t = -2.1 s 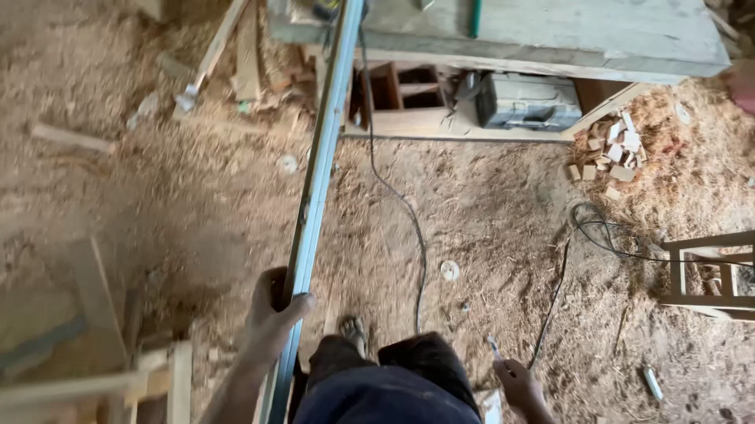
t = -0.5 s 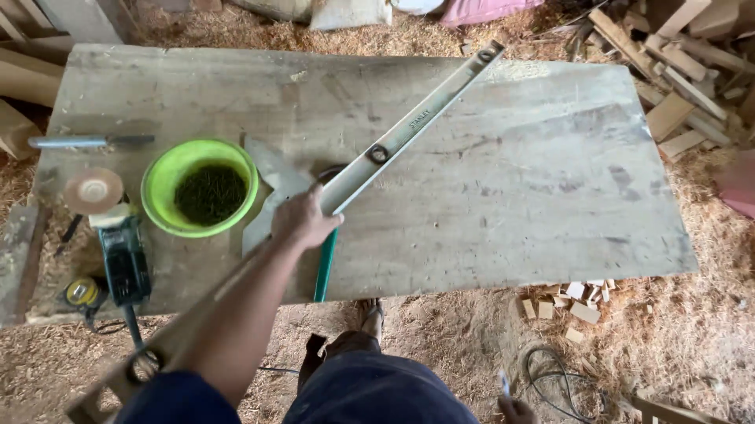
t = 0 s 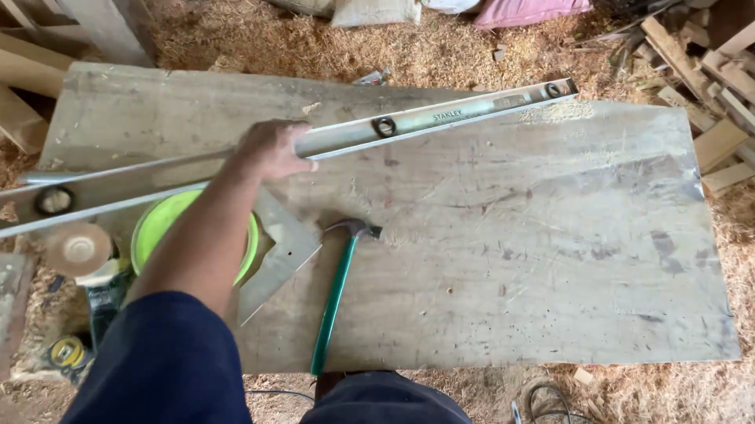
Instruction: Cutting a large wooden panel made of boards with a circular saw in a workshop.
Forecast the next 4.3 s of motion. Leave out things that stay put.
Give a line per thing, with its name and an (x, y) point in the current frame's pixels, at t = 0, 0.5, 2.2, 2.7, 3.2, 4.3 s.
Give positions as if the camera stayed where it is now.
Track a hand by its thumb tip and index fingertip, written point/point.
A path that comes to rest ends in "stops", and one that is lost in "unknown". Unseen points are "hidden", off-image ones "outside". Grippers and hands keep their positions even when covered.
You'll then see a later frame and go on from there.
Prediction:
long aluminium spirit level: (242, 161) (217, 124) (248, 157) hidden hidden hidden
left hand: (314, 171)/(307, 129) (244, 144)/(249, 111) outside outside outside outside

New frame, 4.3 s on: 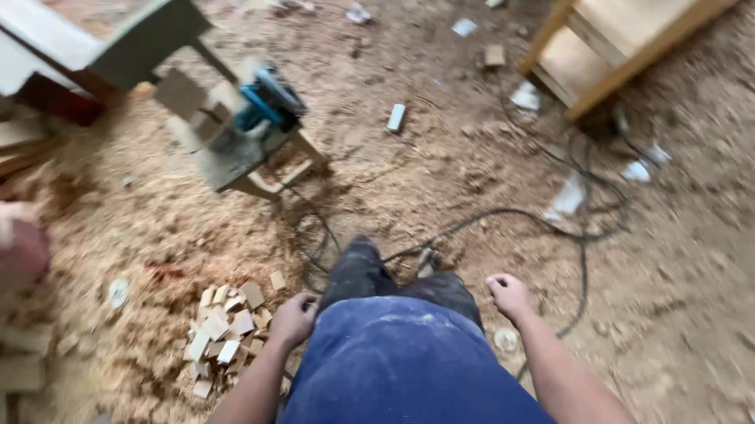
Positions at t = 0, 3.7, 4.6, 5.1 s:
teal corded circular saw: (269, 100) outside outside hidden
left hand: (316, 307)/(314, 301) outside outside outside
right hand: (488, 280)/(487, 285) outside outside unknown

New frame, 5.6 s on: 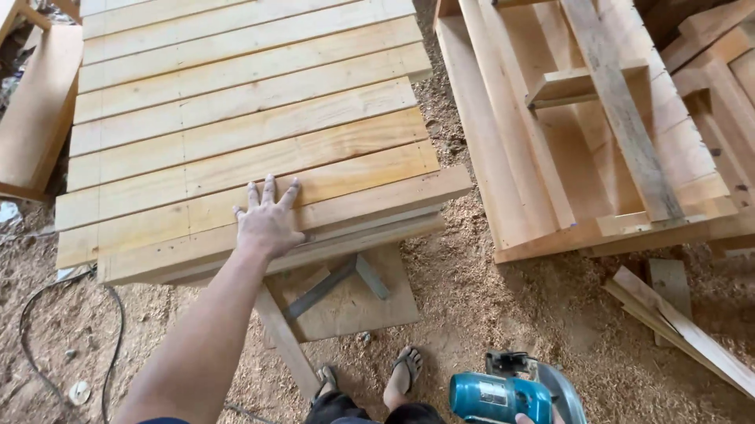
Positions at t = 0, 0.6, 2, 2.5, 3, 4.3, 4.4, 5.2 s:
teal corded circular saw: hidden (521, 400) (551, 338) (475, 199) (401, 24) (399, 86) (402, 109) (399, 97)
left hand: (310, 240)/(296, 178) outside/(365, 393) unknown

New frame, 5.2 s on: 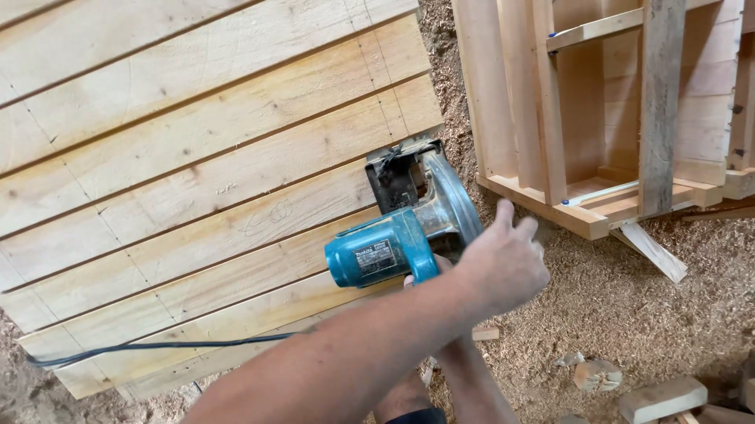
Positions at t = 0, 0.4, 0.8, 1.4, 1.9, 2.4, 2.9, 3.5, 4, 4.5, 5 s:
teal corded circular saw: (407, 230) (429, 232) (431, 232) (410, 221) (387, 222) (389, 220) (386, 222) (382, 217) (380, 214) stops
left hand: (522, 287)/(517, 279) (484, 212)/(485, 194) (472, 185)/(486, 97) (444, 141)/(434, 72) (174, 210)/(133, 192) (181, 219)/(141, 199) (184, 225)/(144, 199) (183, 230)/(146, 204) stops
right hand: (425, 290)/(434, 276) (409, 280)/(415, 268) (406, 271)/(413, 268) (400, 266)/(404, 247) (391, 263)/(397, 245) (394, 261)/(399, 247) (390, 260)/(396, 255) (388, 253)/(395, 250) (386, 250)/(392, 246) stops

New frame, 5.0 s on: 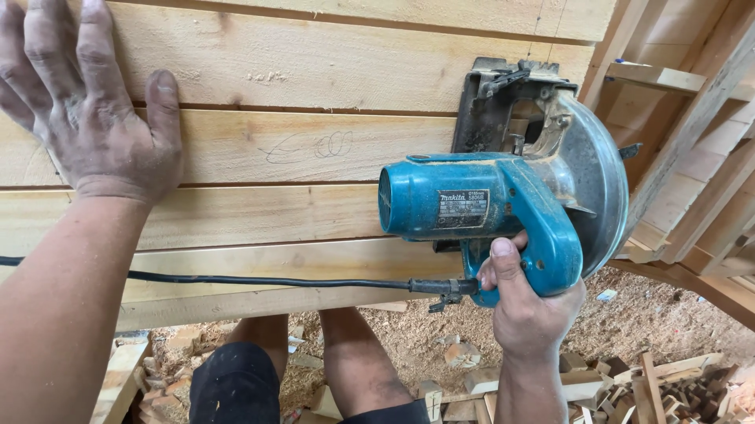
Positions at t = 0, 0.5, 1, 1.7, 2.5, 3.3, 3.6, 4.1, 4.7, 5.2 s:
teal corded circular saw: (507, 193) (510, 190) (509, 189) (511, 185) (512, 170) (520, 145) (518, 146) (521, 145) (528, 127) (525, 123)
left hand: (146, 107)/(92, 31) (150, 107)/(92, 25) (155, 98)/(91, 14) (150, 103)/(92, 14) (161, 92)/(87, 7) (159, 78)/outside outside outside outside outside
right hand: (501, 245)/(510, 241) (502, 241)/(512, 240) (503, 244)/(515, 242) (503, 240)/(513, 235) (506, 225)/(516, 222) (511, 203)/(518, 201) (510, 203)/(522, 202) (504, 206)/(510, 210) (512, 187)/(515, 192) (510, 180)/(513, 187)

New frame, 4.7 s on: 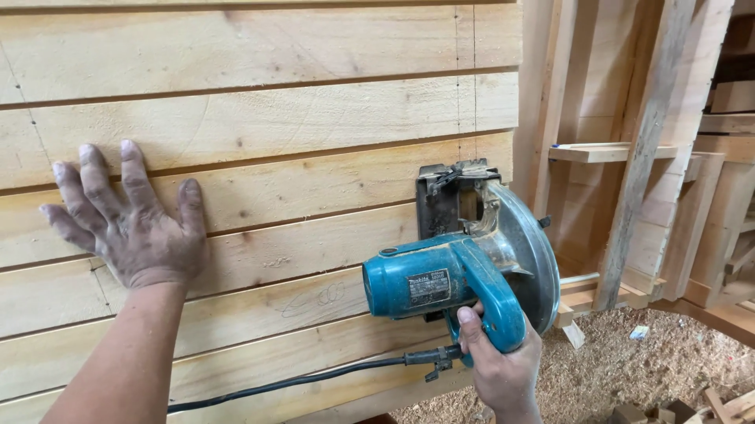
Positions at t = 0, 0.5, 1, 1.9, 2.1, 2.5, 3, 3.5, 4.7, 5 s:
teal corded circular saw: (468, 266) (466, 263) (467, 255) (466, 239) (467, 234) (466, 224) (466, 215) (466, 203) (462, 182) (468, 179)
left hand: (189, 183)/(130, 145) (185, 184)/(124, 145) (185, 186)/(125, 146) (186, 185)/(125, 145) (186, 184)/(126, 143) (186, 183)/(125, 144) (188, 183)/(126, 145) (189, 185)/(128, 146) (193, 48)/outside (198, 36)/outside
right hand: (466, 313)/(471, 315) (464, 308)/(469, 311) (464, 299)/(469, 299) (465, 281)/(469, 284) (464, 276)/(468, 279) (464, 266)/(469, 269) (464, 258)/(469, 261) (464, 246)/(468, 250) (461, 228)/(467, 229) (464, 225)/(470, 225)

